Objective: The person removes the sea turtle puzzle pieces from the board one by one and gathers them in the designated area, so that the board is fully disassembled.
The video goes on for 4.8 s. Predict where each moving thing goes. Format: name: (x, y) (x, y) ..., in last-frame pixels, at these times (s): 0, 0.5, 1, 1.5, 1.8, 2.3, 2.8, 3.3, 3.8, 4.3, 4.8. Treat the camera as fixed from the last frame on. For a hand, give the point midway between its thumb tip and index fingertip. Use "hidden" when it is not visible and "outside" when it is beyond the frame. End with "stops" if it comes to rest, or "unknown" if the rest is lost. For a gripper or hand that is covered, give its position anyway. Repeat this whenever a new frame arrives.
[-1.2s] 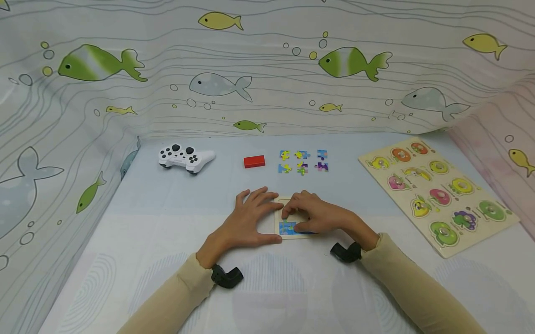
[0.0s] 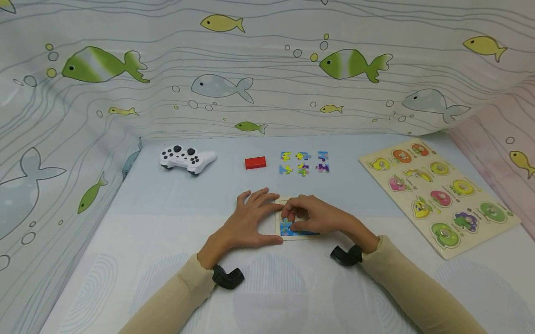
blue corner jigsaw piece: (287, 228) (286, 228) (285, 226) (287, 221) (290, 212) (295, 198) (296, 191) (291, 187) (290, 186) stops
right hand: (282, 226) (281, 225) (281, 224) (283, 217) (285, 209) (293, 196) (293, 187) (288, 183) (285, 181) (283, 186) (281, 187)

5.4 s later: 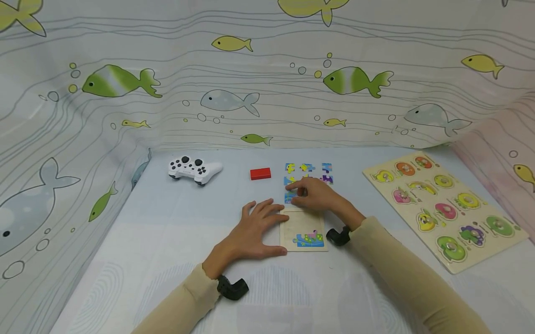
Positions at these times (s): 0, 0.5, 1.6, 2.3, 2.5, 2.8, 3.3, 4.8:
right hand: (284, 196) (287, 197) (289, 196) (298, 211) (300, 216) (301, 223) (299, 233) (299, 238)

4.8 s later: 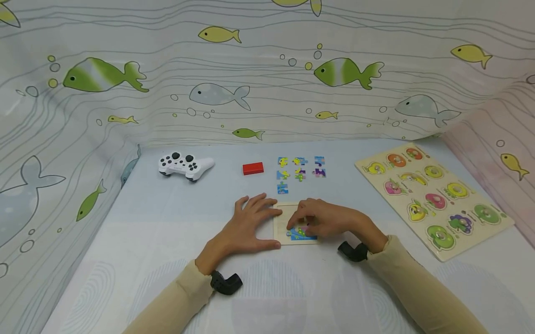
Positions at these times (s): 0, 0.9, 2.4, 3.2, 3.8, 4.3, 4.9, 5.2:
blue and green edge jigsaw piece: (296, 234) (296, 234) (294, 229) (298, 211) (305, 199) (308, 193) (304, 191) (302, 191)
right hand: (292, 232) (292, 231) (291, 228) (294, 208) (303, 197) (305, 191) (300, 188) (299, 188)

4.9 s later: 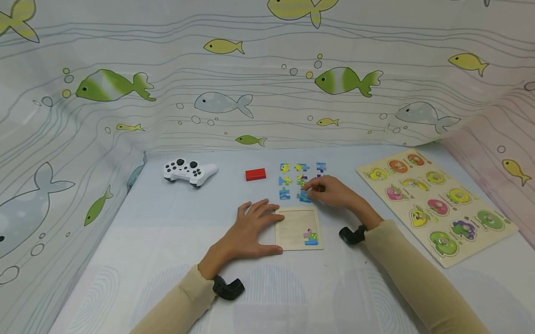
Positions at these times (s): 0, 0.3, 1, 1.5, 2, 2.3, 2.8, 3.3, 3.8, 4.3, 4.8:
right hand: (302, 193) (301, 193) (299, 198) (297, 196) (299, 194) (302, 198) (305, 215) (303, 231) (303, 240) stops

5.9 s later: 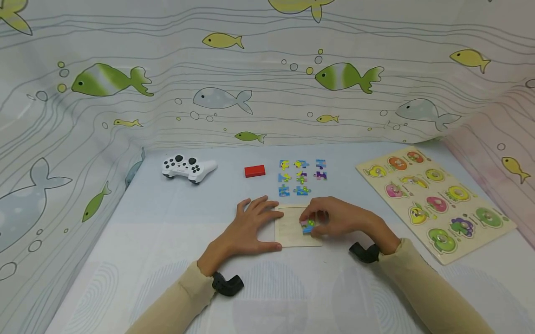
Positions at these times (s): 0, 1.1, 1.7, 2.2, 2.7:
pink, green and blue corner jigsaw piece: (308, 226) (323, 199) (325, 194) stops
right hand: (302, 229) (318, 202) (320, 197) (317, 193) (317, 192)

